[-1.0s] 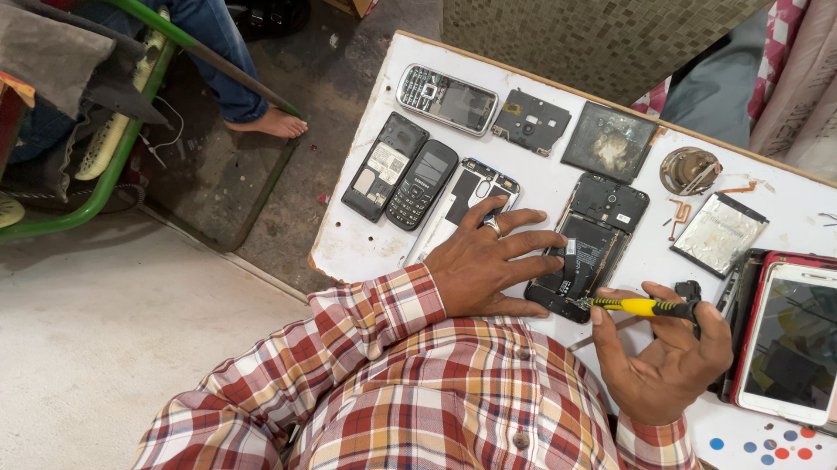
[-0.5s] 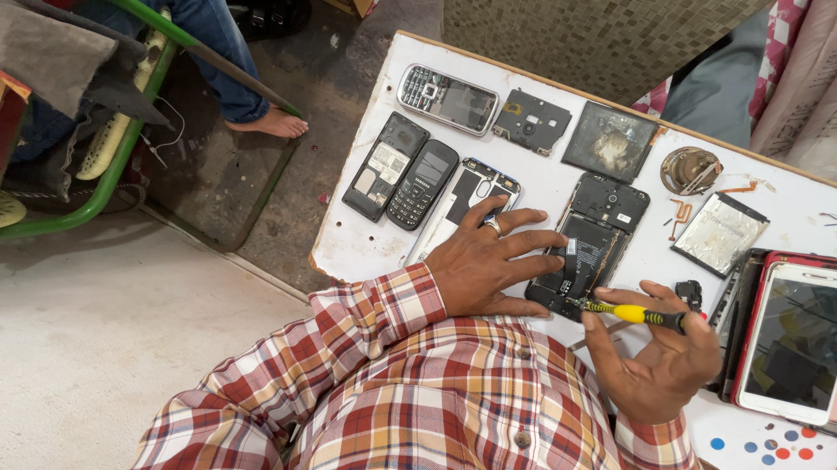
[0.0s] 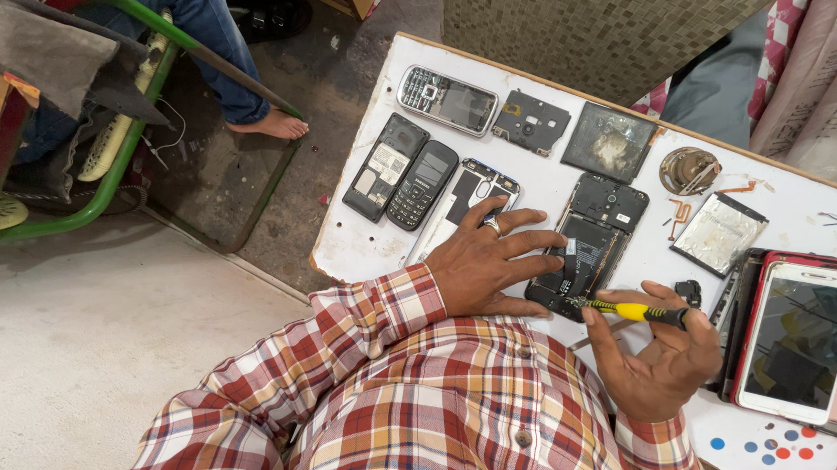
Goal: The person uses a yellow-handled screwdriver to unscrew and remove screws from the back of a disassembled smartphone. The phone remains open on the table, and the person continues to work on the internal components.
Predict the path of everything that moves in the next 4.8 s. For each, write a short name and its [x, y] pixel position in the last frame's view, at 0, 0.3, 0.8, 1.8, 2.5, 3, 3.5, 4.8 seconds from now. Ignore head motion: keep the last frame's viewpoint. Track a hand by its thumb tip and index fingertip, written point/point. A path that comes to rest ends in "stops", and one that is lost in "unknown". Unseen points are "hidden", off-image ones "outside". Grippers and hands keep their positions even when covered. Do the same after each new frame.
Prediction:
yellow-handled screwdriver: [633, 311] [659, 313] [681, 309] [698, 305] [689, 294] [685, 296] [672, 306] [658, 312]
left hand: [543, 321]/[554, 269] [542, 322]/[552, 271] [566, 334]/[564, 314] [552, 330]/[562, 284] [554, 320]/[565, 275] stops
right hand: [595, 311]/[689, 306] [611, 308]/[719, 307] [623, 314]/[752, 300] [647, 311]/[771, 298] [642, 301]/[756, 283] [641, 302]/[750, 285] [632, 313]/[734, 289] [619, 318]/[717, 302]

